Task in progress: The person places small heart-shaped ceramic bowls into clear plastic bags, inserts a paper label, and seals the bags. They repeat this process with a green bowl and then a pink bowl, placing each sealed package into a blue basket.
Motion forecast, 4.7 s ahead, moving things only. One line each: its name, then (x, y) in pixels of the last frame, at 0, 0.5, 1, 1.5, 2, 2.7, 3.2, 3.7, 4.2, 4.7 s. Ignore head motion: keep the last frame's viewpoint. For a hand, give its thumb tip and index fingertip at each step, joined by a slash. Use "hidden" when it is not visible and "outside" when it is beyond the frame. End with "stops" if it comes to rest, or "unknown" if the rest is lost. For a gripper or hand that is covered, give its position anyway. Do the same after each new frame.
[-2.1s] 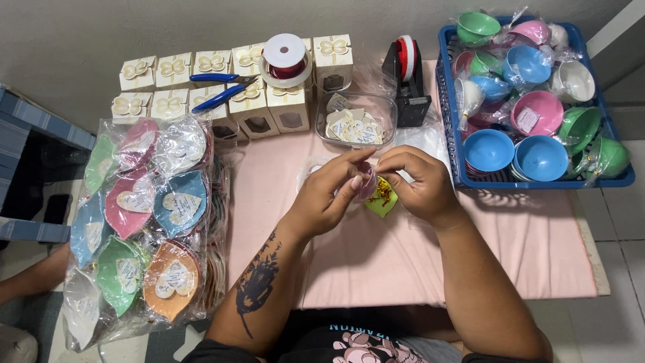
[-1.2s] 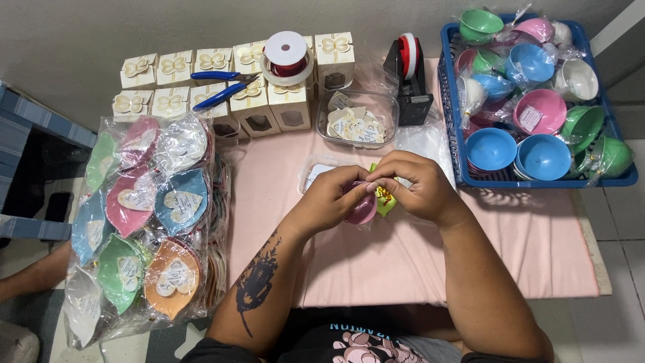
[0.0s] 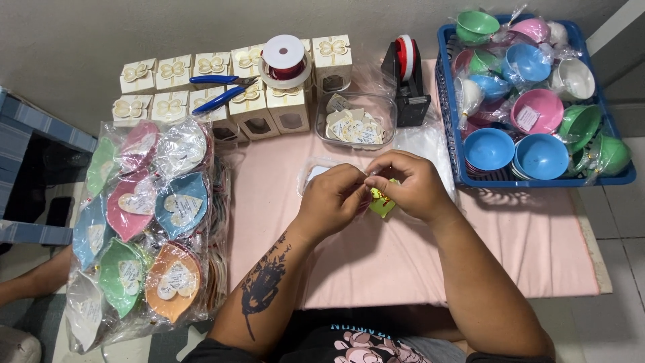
pink bowl in clear plastic bag: (363, 204) (357, 198) (351, 192) (351, 192) (352, 193) (359, 198) (356, 199) (353, 198) (347, 191) (351, 196)
small metallic twist tie: hidden hidden hidden hidden (371, 188) (367, 172) (368, 179) (368, 177) (363, 176) (364, 174)
left hand: (366, 187)/(365, 190) (369, 186)/(364, 186) (354, 172)/(352, 176) (355, 169)/(352, 175) (354, 169)/(353, 174) (369, 184)/(367, 181) (366, 186)/(365, 181) (366, 186)/(365, 178) (362, 181)/(361, 175) (362, 181)/(360, 174)
right hand: (367, 181)/(368, 169) (375, 170)/(373, 168) (382, 189)/(379, 186) (385, 195)/(383, 196) (382, 186)/(378, 186) (376, 171)/(372, 167) (378, 174)/(373, 174) (380, 177)/(374, 174) (371, 177)/(366, 173) (371, 177)/(370, 173)

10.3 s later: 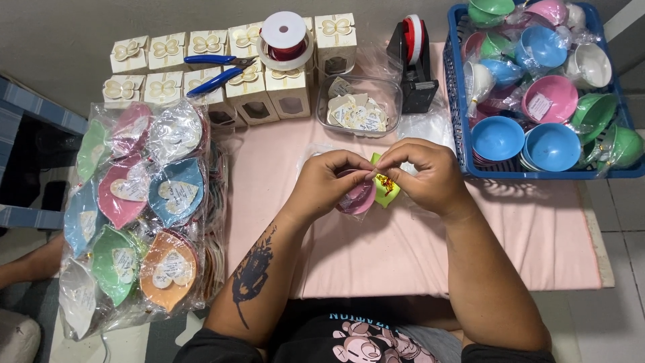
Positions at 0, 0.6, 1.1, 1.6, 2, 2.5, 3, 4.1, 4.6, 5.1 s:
pink bowl in clear plastic bag: (357, 196) (361, 205) (367, 208) (361, 194) (364, 195) (359, 196) (359, 195) (367, 184) stops
small metallic twist tie: (376, 170) hidden hidden (372, 169) (374, 170) (374, 167) (371, 165) (366, 155) stops
left hand: (372, 181)/(370, 170) (375, 193)/(376, 182) (380, 188)/(378, 179) (371, 175)/(367, 172) (374, 175)/(371, 170) (369, 168)/(364, 162) (371, 169)/(365, 162) (366, 156)/(361, 155) (365, 162)/(364, 149) (362, 162)/(360, 159)
right hand: (382, 169)/(380, 168) (375, 178)/(377, 173) (375, 171)/(375, 164) (378, 171)/(376, 163) (379, 167)/(379, 166) (383, 163)/(381, 157) (378, 166)/(377, 164) (372, 160)/(372, 155) stops

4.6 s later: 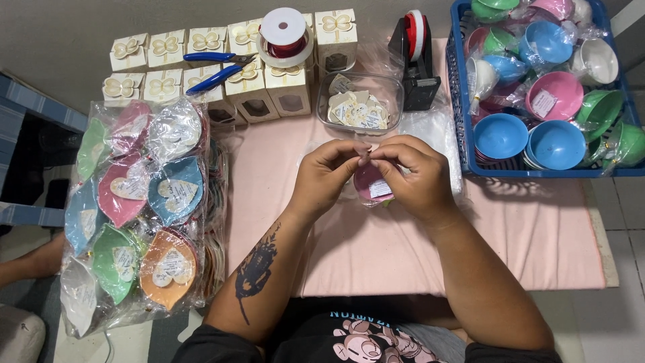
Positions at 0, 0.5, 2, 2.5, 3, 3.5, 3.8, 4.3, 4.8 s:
left hand: (367, 160)/(366, 147) (364, 160)/(361, 157) stops

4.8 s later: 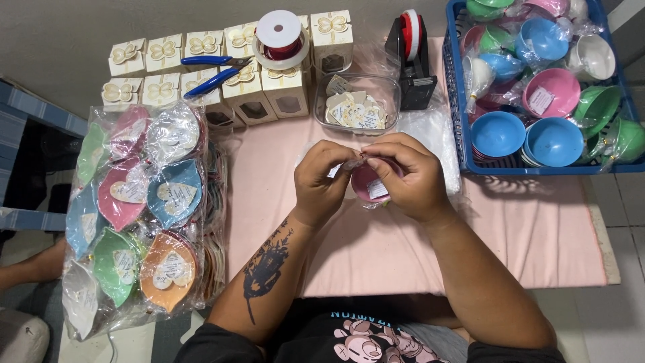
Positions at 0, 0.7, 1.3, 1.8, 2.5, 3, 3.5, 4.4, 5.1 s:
pink bowl in clear plastic bag: (371, 184) (371, 182) (376, 185) (390, 191) (393, 200) (393, 209) (392, 211) (370, 166) (585, 102)
small metallic twist tie: (362, 153) (363, 155) (366, 158) (371, 165) hidden hidden hidden hidden hidden
left hand: (354, 157)/(355, 161) (359, 158)/(361, 160) (364, 161)/(356, 159) (364, 167)/(362, 151) (373, 180)/(373, 176) (372, 192)/(374, 188) (372, 194)/(374, 190) (352, 150)/(350, 144) (356, 165)/(363, 150)
right hand: (369, 159)/(365, 149) (373, 158)/(367, 154) (371, 160)/(371, 158) (378, 168)/(381, 161) (377, 177)/(379, 172) (373, 190)/(375, 185) (370, 195)/(374, 188) (373, 168)/(371, 136) (587, 109)/(598, 94)

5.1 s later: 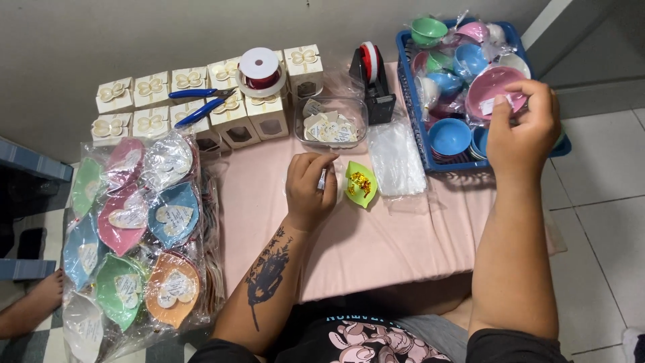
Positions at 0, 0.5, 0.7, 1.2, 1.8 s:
pink bowl in clear plastic bag: (496, 94) (506, 95) (511, 95) stops
left hand: (330, 169)/(334, 155) (333, 171)/(338, 157) (336, 168)/(345, 160) (343, 177)/(347, 169) (345, 178)/(339, 156)
right hand: (504, 102)/(508, 90) (505, 113)/(510, 91) (496, 118)/(505, 97) (380, 165)/(378, 156) (373, 173)/(370, 153)

